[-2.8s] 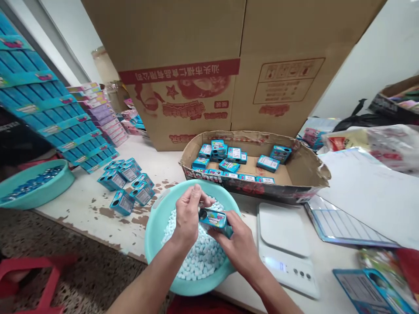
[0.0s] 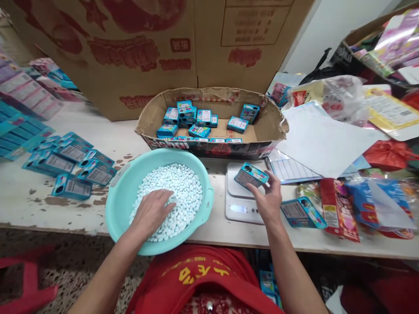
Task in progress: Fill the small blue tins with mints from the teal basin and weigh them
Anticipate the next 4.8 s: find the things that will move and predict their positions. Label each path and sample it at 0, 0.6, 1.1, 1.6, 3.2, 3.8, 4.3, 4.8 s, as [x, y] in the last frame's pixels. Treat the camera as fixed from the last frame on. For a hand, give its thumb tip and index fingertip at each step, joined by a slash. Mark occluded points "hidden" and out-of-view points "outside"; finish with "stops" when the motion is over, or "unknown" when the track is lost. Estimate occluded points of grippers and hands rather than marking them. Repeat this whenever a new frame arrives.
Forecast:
small blue tin: [251, 178] [250, 178] [250, 178] [245, 181] [102, 153] [114, 162] stops
small blue tin: [302, 213] [302, 213] [305, 214] [295, 214] [295, 214] [274, 185] [251, 176] [251, 176]
left hand: [173, 203]/[174, 195] [174, 206]/[176, 202] [209, 178]/[214, 167] [249, 188]/[251, 173] [105, 146]/[99, 144] [144, 177]/[145, 171] [176, 218]/[178, 218] [149, 182]/[152, 187]
right hand: [249, 184]/[264, 173] [294, 209]/[333, 213] [289, 206]/[309, 211] [276, 211]/[324, 207] [316, 211]/[354, 218] [272, 185]/[282, 181] [293, 189]/[297, 186] [288, 189]/[290, 187]

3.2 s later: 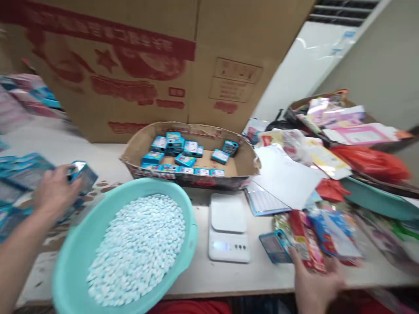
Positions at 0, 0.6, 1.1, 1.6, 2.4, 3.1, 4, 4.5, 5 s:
small blue tin: [82, 179] [92, 188] stops
small blue tin: [276, 246] [258, 218] [237, 208] [237, 208] [191, 222] [197, 211] [235, 214] stops
handful of white mints: hidden hidden hidden [131, 234] [145, 227] [157, 221] [143, 239] [153, 238] hidden
left hand: [89, 173]/[82, 170] [131, 211]/[131, 202] [158, 260]/[160, 260] [134, 216]/[137, 222] [155, 205]/[172, 205] [155, 204]/[161, 205] [153, 219]/[156, 217] [165, 227]/[161, 224] [163, 241]/[170, 234]
right hand: [295, 246]/[325, 252] [256, 219]/[265, 214] [274, 223]/[277, 219] [270, 223]/[271, 220] [195, 228]/[190, 214] [194, 219]/[198, 205] [261, 227]/[265, 222] [260, 231]/[264, 228] [251, 231]/[258, 223]

